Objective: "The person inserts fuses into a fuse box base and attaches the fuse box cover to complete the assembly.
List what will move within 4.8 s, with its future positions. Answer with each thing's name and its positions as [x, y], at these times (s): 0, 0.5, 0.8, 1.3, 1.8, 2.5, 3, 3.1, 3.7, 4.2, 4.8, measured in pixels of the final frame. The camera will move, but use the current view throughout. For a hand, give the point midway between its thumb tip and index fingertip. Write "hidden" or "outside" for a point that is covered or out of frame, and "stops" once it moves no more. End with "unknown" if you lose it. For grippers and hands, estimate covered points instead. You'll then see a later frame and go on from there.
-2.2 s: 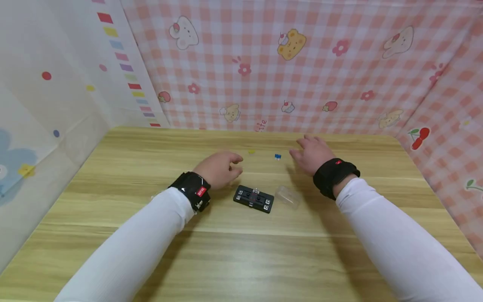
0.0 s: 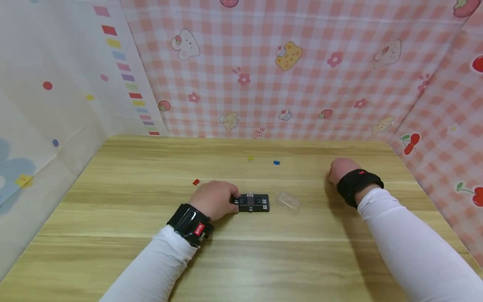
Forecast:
orange blade fuse: hidden hidden hidden hidden hidden [289, 171] [264, 183] [261, 185] [244, 193] [241, 194] hidden
right hand: [329, 176] [330, 175] [327, 177] [323, 172] [313, 168] [285, 170] [263, 180] [259, 182] [244, 190] [240, 192] [240, 193]

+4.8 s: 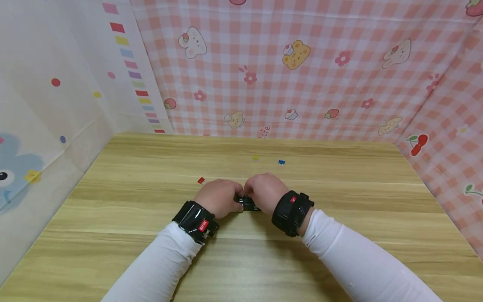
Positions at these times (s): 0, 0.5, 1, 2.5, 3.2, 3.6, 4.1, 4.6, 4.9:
right hand: [245, 193] [245, 193] [245, 194] [247, 195] [250, 182] [270, 166] [282, 159] [281, 159] [277, 160]

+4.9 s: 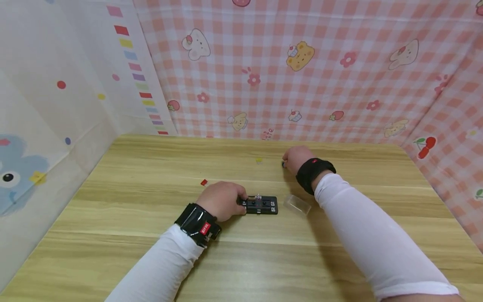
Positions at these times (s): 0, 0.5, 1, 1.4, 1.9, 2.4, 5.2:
blue blade fuse: [284, 164] hidden hidden hidden hidden hidden [267, 185]
right hand: [281, 162] [282, 166] [282, 164] [282, 164] [283, 163] [282, 163] [266, 184]

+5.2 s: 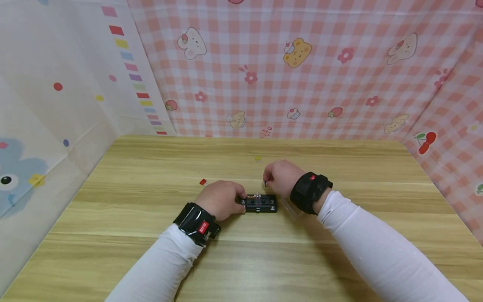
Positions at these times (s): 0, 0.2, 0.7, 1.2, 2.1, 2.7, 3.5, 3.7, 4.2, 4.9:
blue blade fuse: [266, 184] [266, 185] [266, 187] [267, 188] [263, 194] [262, 194] hidden hidden hidden hidden
right hand: [265, 182] [264, 184] [265, 185] [266, 186] [262, 191] [262, 192] stops

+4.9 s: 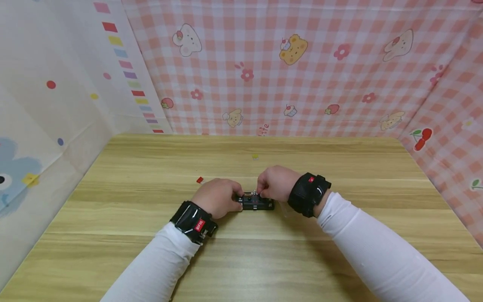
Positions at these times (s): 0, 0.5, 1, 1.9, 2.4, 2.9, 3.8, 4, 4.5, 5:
right hand: [259, 194] [259, 194] [260, 194] [260, 194] [259, 194] [258, 191] [256, 173] [255, 172] [252, 170] [256, 168]

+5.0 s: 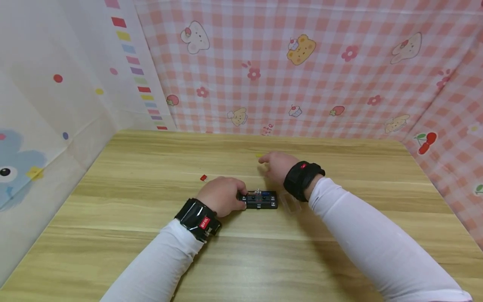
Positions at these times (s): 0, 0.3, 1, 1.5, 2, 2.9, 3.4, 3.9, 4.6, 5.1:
yellow blade fuse: [259, 155] [259, 155] [257, 155] hidden hidden [257, 170] [259, 176] [257, 178] [256, 183] [256, 188]
right hand: [260, 168] [263, 163] [256, 158] [258, 162] [260, 162] [256, 167] [256, 173] [254, 176] [254, 182] [253, 185]

